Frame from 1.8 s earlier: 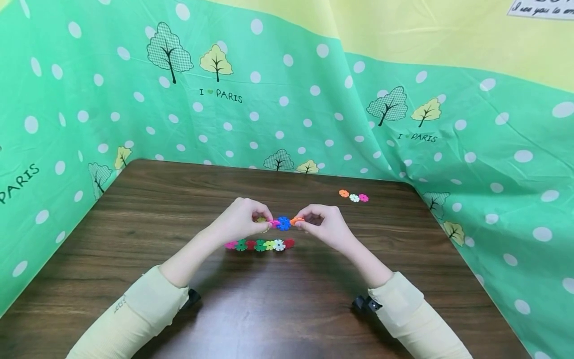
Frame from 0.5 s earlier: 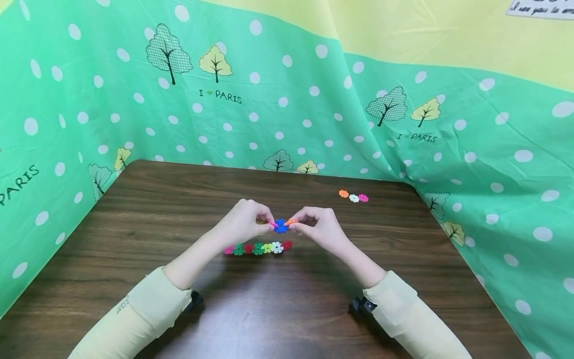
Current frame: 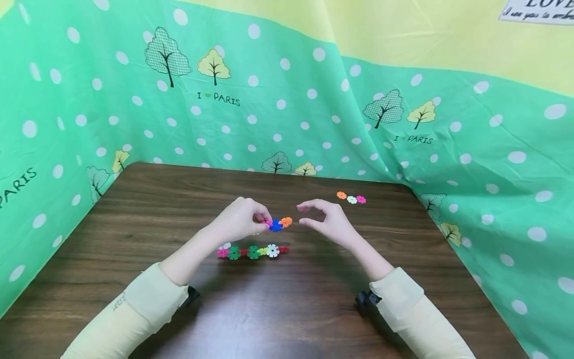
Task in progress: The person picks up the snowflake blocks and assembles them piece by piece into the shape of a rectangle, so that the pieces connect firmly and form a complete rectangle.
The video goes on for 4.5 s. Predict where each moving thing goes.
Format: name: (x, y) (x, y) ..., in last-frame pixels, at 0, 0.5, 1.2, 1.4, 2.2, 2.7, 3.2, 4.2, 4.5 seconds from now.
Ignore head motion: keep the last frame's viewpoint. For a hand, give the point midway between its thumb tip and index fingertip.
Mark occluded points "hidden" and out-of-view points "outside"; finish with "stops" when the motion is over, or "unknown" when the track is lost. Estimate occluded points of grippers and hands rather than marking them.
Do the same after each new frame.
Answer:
multicolored snowflake block assembly: (254, 241) (247, 238) (244, 231) (246, 230) (256, 235) (261, 239) (265, 243) (270, 242) (272, 242)
orange snowflake block: (342, 195) (342, 196) (342, 196) (342, 196) (341, 197) (337, 202) (338, 202) (321, 184) (312, 183)
left hand: (278, 229) (271, 221) (262, 205) (261, 203) (259, 207) (259, 212) (259, 210) (264, 209) (266, 209)
right hand: (308, 216) (330, 205) (347, 199) (349, 199) (349, 199) (347, 201) (346, 202) (328, 183) (318, 183)

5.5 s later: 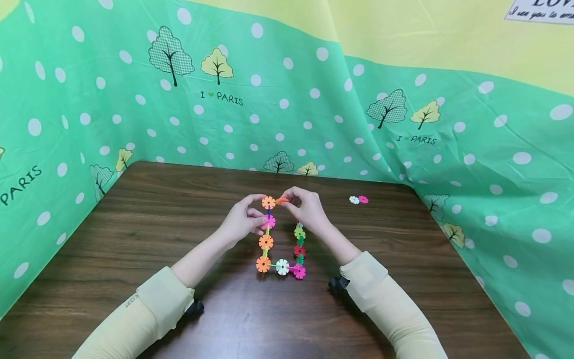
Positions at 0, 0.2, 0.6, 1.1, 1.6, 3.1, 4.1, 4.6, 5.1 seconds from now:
orange snowflake block: (282, 200) (281, 201) (278, 205) (274, 209) (272, 209) (268, 211) stops
white snowflake block: (353, 199) (353, 199) (353, 199) (353, 199) (353, 199) (353, 199) (351, 203) (350, 206) (342, 206)
left hand: (275, 208) (275, 208) (272, 205) (270, 205) (270, 208) (263, 209) stops
right hand: (290, 202) (288, 204) (286, 206) (283, 210) (281, 212) (347, 198) (361, 204) (359, 204) (350, 201)

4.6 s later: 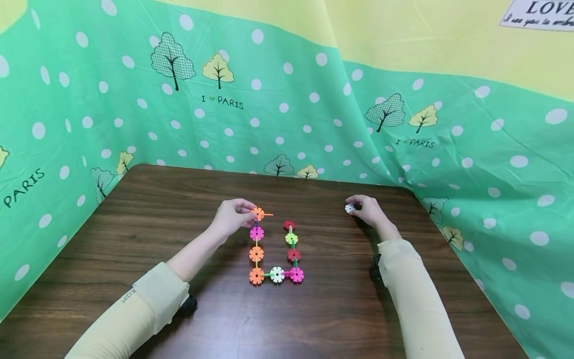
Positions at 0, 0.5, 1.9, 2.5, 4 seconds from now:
white snowflake block: (350, 208) (342, 208) (299, 201) (284, 204) (283, 209)
right hand: (358, 207) (349, 204) (306, 200) (292, 204) (290, 208)

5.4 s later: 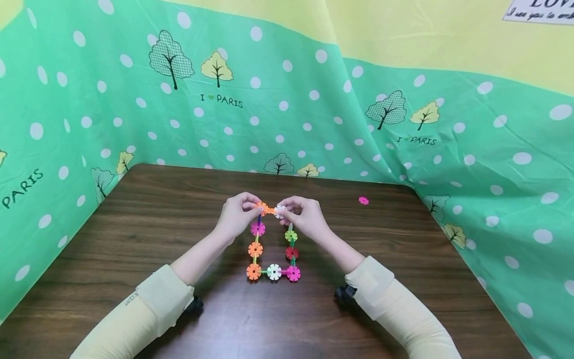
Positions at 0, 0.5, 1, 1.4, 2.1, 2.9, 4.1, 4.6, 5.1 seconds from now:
pink snowflake block: (363, 200) (363, 200) (363, 200) (363, 200) (363, 200) (363, 201) (357, 206) (360, 204) (348, 196)
right hand: (286, 210) (304, 201) (337, 191) (362, 188) (381, 204) (375, 205) (368, 205) (369, 208) (357, 198)

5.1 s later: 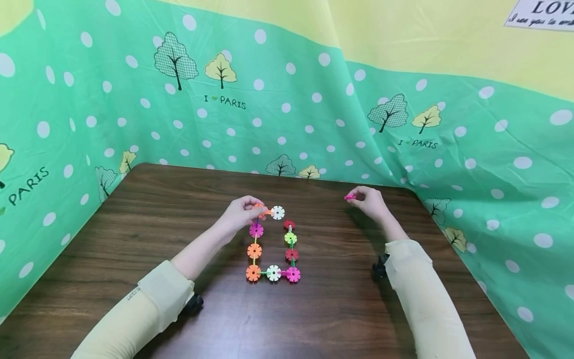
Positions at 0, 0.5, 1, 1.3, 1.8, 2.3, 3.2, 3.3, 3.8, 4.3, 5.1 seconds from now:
pink snowflake block: (350, 197) (334, 191) (316, 196) (302, 204) (293, 210) (290, 212) (288, 220) (288, 219) (288, 216) (287, 215) (287, 205)
left hand: (273, 208) (278, 211) (279, 212) (279, 212) (279, 211) (280, 213) (281, 218) (281, 218) (279, 217) (279, 216) (278, 208)
right hand: (358, 200) (341, 195) (324, 200) (310, 207) (300, 213) (297, 216) (297, 224) (297, 224) (295, 221) (295, 229) (303, 210)

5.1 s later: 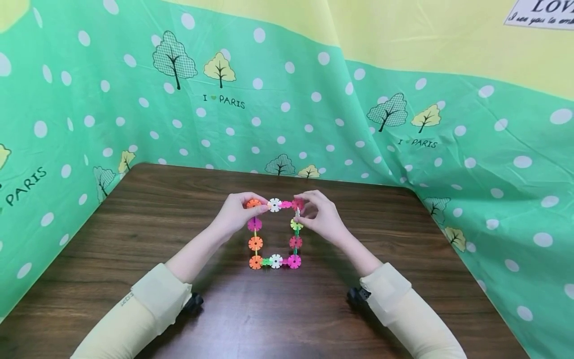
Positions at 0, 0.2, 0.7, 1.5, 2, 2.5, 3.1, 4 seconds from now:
multicolored snowflake block assembly: (275, 234) (275, 234) (273, 233) (273, 236) (275, 239) (276, 226) (282, 218) (281, 220)
orange snowflake block: hidden hidden hidden hidden hidden (278, 196) (290, 190) (298, 196)
white snowflake block: (274, 204) (274, 205) (273, 205) (275, 208) (279, 209) (288, 200) (299, 196) (303, 205)
pink snowflake block: (286, 204) (285, 205) (285, 205) (286, 207) (289, 211) (298, 204) (308, 201) (310, 213)
left hand: (277, 207) (277, 207) (276, 207) (277, 209) (281, 209) (273, 201) (261, 226) (256, 218)
right hand: (302, 209) (302, 209) (302, 210) (305, 206) (304, 208) (312, 205) (322, 204) (322, 220)

